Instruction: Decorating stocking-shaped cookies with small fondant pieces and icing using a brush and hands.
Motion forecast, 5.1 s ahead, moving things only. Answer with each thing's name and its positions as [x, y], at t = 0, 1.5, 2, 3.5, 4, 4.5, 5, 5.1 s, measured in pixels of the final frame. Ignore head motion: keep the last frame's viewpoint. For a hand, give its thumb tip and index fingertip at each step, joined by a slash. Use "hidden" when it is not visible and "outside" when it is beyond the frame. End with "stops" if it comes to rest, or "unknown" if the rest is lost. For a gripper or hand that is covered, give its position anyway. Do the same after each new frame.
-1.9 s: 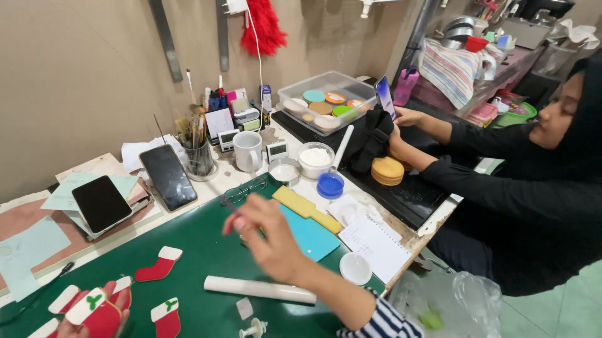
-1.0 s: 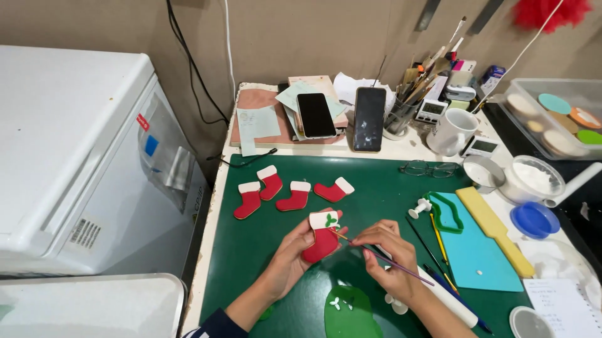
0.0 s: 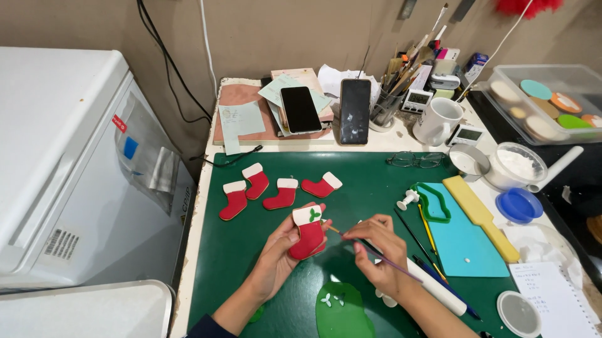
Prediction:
red stocking cookie with green holly: [308, 233] [299, 240] [292, 236] [284, 231] [296, 234] [312, 245] stops
thin purple paintbrush: [374, 253] [377, 239] [391, 215] [342, 230] [349, 222] [359, 213] stops
left hand: [300, 234]/[315, 205] [305, 225]/[314, 220] [287, 215]/[303, 210] [280, 215]/[285, 202] [292, 223]/[296, 204] [298, 234]/[305, 213] stops
right hand: [354, 244]/[344, 242] [364, 227]/[352, 220] [374, 210]/[363, 205] [338, 245]/[356, 262] [337, 239]/[344, 209] [321, 270]/[334, 208] [320, 272]/[329, 211] [319, 271]/[328, 212]

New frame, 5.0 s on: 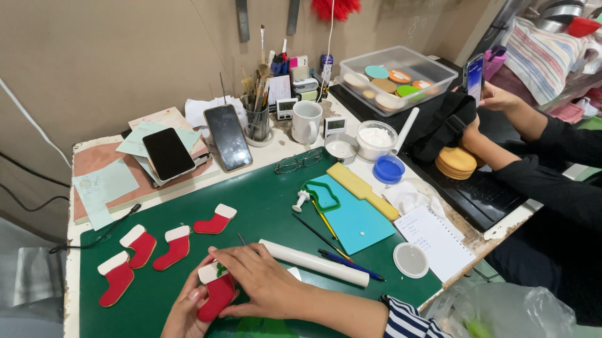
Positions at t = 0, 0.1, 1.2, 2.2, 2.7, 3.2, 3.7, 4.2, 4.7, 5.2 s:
red stocking cookie with green holly: [216, 291] [217, 291] [220, 294] [222, 297] [225, 282] [237, 255] [265, 209] [261, 217] stops
left hand: [202, 283]/[211, 258] [202, 285]/[210, 259] [204, 288]/[211, 260] [207, 289]/[215, 261] [199, 289]/[212, 260] [212, 282]/[216, 266] [194, 277]/[195, 276] [223, 302]/[206, 266] [214, 295]/[202, 263] [234, 263]/[222, 229]
right hand: [220, 316]/[209, 251] [219, 316]/[209, 252] [218, 319]/[205, 260] [220, 321]/[206, 263] [227, 308]/[215, 245] [233, 281]/[229, 217] [254, 228]/[267, 180] [255, 233]/[259, 190] [255, 248]/[255, 240] [276, 251]/[276, 236]

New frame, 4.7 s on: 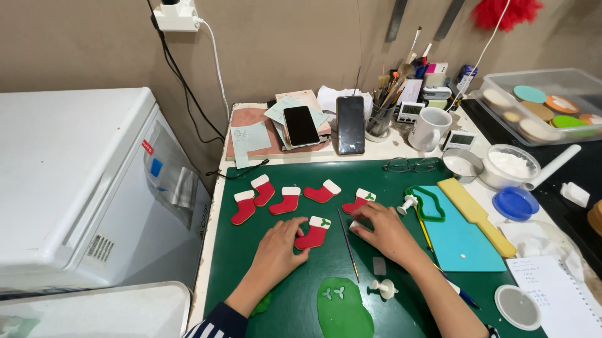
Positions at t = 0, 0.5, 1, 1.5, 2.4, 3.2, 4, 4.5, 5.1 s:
plain red stocking cookie with white cuff: [323, 192] [323, 192] [323, 193] [304, 233] [292, 230] stops
white holly plunger cutter: [384, 288] [384, 288] [384, 288] [382, 286] [327, 247] [329, 253] [324, 255] [322, 251] [322, 249]
left hand: [308, 251]/[306, 221] [331, 231]/[329, 200] [309, 203]/[321, 177] [294, 249]/[302, 216] [332, 256]/[329, 231] [330, 262]/[327, 235] [324, 263]/[323, 233] [325, 259]/[323, 230] [326, 261]/[316, 245]
right hand: [353, 227]/[353, 220] [371, 236]/[373, 223] [371, 225]/[371, 223] [378, 295]/[380, 283] [334, 245]/[334, 244] [334, 255]/[337, 252] [331, 260]/[333, 258] [332, 259]/[335, 255] [330, 255]/[329, 255]

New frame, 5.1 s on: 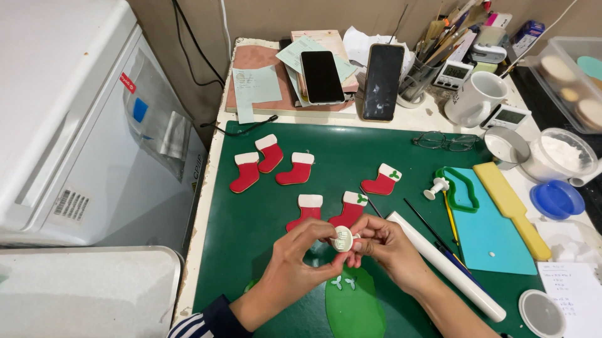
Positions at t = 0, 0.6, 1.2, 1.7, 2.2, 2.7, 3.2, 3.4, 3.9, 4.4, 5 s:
white holly plunger cutter: [342, 238] [343, 241] [342, 243] [341, 244] [342, 245] [346, 238] [340, 300] stops
left hand: [346, 253]/[338, 236] [345, 256]/[341, 241] [347, 259]/[339, 246] [346, 259]/[336, 244] [345, 259]/[335, 246] [344, 253]/[330, 247] [308, 223]/[319, 214] [334, 257]/[346, 225] [355, 299]/[376, 253] [351, 299]/[377, 249] [347, 304]/[377, 255]
right hand: [348, 244]/[346, 242] [349, 244]/[344, 243] [350, 247]/[344, 247] [349, 249]/[347, 247] [351, 249]/[345, 249] [353, 245]/[349, 231] [341, 308]/[335, 301] [339, 307]/[333, 300] [339, 301]/[339, 299] stops

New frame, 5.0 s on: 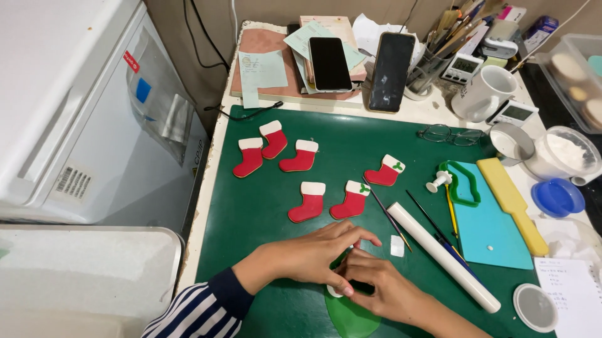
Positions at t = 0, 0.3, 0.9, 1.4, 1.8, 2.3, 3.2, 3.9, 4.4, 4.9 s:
thin purple paintbrush: [390, 219] [390, 219] [390, 219] [390, 219] [390, 219] [390, 219] [460, 225] [447, 235] [451, 237] outside
white holly plunger cutter: [336, 288] [335, 288] [337, 286] [357, 262] [358, 244] [352, 239] [361, 239] [364, 245] stops
left hand: [344, 293]/[377, 247] [347, 297]/[375, 247] [354, 252]/[357, 240] [357, 287]/[374, 233] [366, 261]/[376, 235] [363, 256]/[354, 230] [367, 255]/[371, 229] [370, 263]/[376, 237] [370, 262]/[376, 237] [366, 260]/[375, 237]
right hand: [337, 290]/[334, 291] [337, 290]/[338, 293] [336, 291]/[336, 292] [364, 258]/[365, 257] [394, 228]/[386, 222] [440, 231]/[440, 230] [424, 237]/[421, 236] [409, 244]/[399, 238] [413, 243]/[402, 240] [567, 219]/[562, 221]

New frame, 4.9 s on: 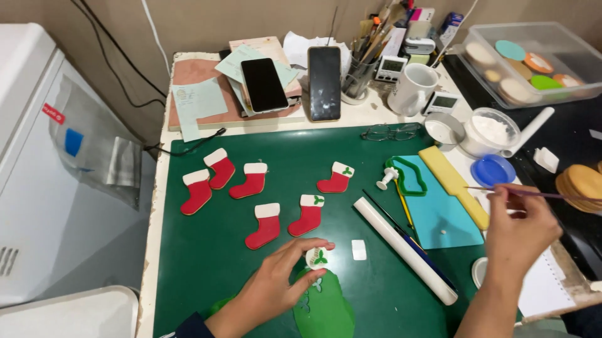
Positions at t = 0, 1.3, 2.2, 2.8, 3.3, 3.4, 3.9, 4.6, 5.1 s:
plain red stocking cookie with white cuff: [265, 226] [265, 226] [265, 226] [265, 226] [265, 226] [265, 226] [265, 226] [268, 229] [265, 245]
thin purple paintbrush: [534, 194] [544, 170] [388, 243] [392, 239] [360, 242] [368, 251] [357, 230] stops
white holly plunger cutter: [317, 257] [314, 255] [315, 260] [315, 260] [266, 224] [270, 225] [310, 261] [299, 204] [275, 222]
left hand: [324, 272]/[328, 247] [321, 269]/[325, 242] [324, 274]/[326, 246] [324, 273]/[326, 243] [286, 232]/[269, 215] [290, 234]/[272, 216] [322, 273]/[316, 248] [274, 257]/[267, 198] [244, 224]/[259, 194]
right hand: [498, 191]/[495, 193] [525, 171]/[526, 178] [361, 251]/[353, 246] [365, 246]/[357, 241] [361, 254]/[370, 263] [368, 259]/[380, 265] [320, 267]/[307, 233] [306, 215]/[303, 184] [283, 225]/[272, 210]

